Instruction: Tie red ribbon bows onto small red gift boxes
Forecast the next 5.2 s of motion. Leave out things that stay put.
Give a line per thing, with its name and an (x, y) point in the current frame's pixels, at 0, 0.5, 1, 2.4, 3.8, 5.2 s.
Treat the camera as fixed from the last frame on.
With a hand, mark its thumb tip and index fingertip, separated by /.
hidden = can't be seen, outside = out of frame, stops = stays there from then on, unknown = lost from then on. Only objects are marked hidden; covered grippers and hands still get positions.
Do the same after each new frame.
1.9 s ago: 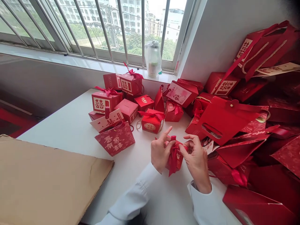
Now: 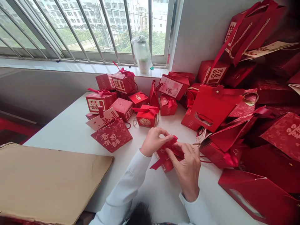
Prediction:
small red gift box with petal flaps and ribbon bow: (167, 156) (165, 155) (165, 157) (163, 148) (166, 142) (170, 145)
left hand: (175, 136)/(174, 140) (172, 133)/(170, 140) (176, 137)/(172, 144) (166, 127)/(168, 122) (165, 127)/(162, 121) (165, 139)/(169, 137)
right hand: (167, 148)/(173, 147) (170, 145)/(170, 147) (171, 147)/(171, 147) (174, 133)/(180, 135) (172, 130)/(177, 126) (171, 132)/(173, 127)

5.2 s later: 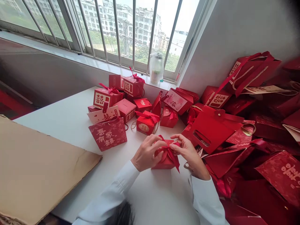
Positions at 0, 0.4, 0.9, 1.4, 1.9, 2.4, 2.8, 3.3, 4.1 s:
left hand: (161, 149)/(166, 147) (164, 147)/(166, 150) (158, 151)/(161, 153) (166, 146)/(166, 147) (164, 149)/(164, 146) (172, 146)/(172, 147) (170, 147)/(170, 147) (164, 145)/(166, 145) (169, 148)/(168, 152)
right hand: (169, 143)/(171, 139) (170, 144)/(171, 140) (171, 143)/(171, 140) (174, 141)/(174, 136) (174, 143)/(172, 140) (174, 141)/(172, 138) (176, 140)/(174, 137) (172, 142)/(172, 137) (171, 142)/(173, 139)

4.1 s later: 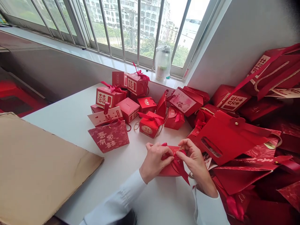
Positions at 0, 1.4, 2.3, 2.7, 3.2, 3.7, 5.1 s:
left hand: (173, 156)/(172, 160) (177, 154)/(174, 145) (171, 142)/(167, 150) (172, 141)/(166, 149) (165, 150)/(162, 152) (163, 160)/(156, 164) (163, 172)/(157, 179)
right hand: (176, 150)/(179, 146) (182, 150)/(182, 144) (174, 155)/(173, 155) (173, 158)/(173, 158) (173, 149)/(173, 151) (171, 145)/(172, 150) (187, 149)/(183, 147)

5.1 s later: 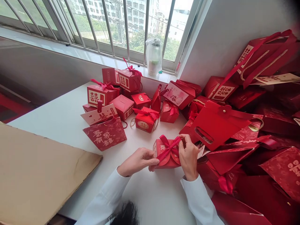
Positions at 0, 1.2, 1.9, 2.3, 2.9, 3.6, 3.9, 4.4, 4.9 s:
small red gift box with petal flaps and ribbon bow: (167, 154) (161, 161) (160, 163) (164, 165) (164, 160) (168, 156) (168, 156) (165, 155) (165, 154)
left hand: (160, 162)/(155, 169) (148, 161)/(140, 171) (146, 165)/(136, 170) (167, 157)/(168, 158) (166, 150)/(167, 152) (172, 146)/(170, 150) (170, 147)/(169, 150) (165, 131)/(163, 137) (169, 132)/(164, 141)
right hand: (181, 140)/(178, 138) (177, 149)/(171, 145) (176, 150)/(172, 151) (176, 151)/(172, 153) (179, 149)/(174, 149) (181, 142)/(175, 145) (181, 142)/(175, 144) (181, 145)/(181, 136) (181, 145)/(177, 140)

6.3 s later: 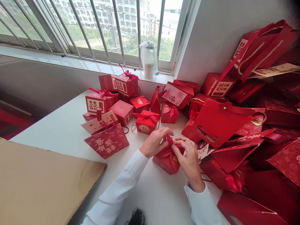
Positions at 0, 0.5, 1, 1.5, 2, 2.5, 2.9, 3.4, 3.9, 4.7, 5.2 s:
left hand: (167, 140)/(172, 138) (165, 136)/(166, 138) (167, 136)/(167, 139) (163, 138)/(166, 136) (167, 148)/(154, 153) (162, 160)/(159, 160) (162, 159)/(157, 161) (163, 161)/(157, 159) (163, 163)/(156, 160) (175, 150)/(177, 153) (174, 169)/(180, 141)
right hand: (173, 144)/(171, 144) (173, 147)/(175, 141) (182, 143)/(184, 139) (185, 144)/(186, 139) (182, 144)/(189, 136) (179, 143)/(185, 135) (179, 142)/(181, 136) (179, 140)/(180, 140) (182, 139)/(182, 141) (183, 159)/(185, 152) (193, 165)/(190, 158)

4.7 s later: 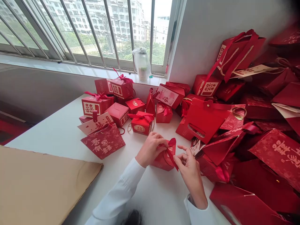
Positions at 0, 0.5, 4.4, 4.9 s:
left hand: (168, 147)/(169, 149) (166, 163)/(171, 138) (167, 107)/(162, 98) (174, 115)/(167, 106)
right hand: (174, 155)/(177, 148) (184, 160)/(183, 154) unknown

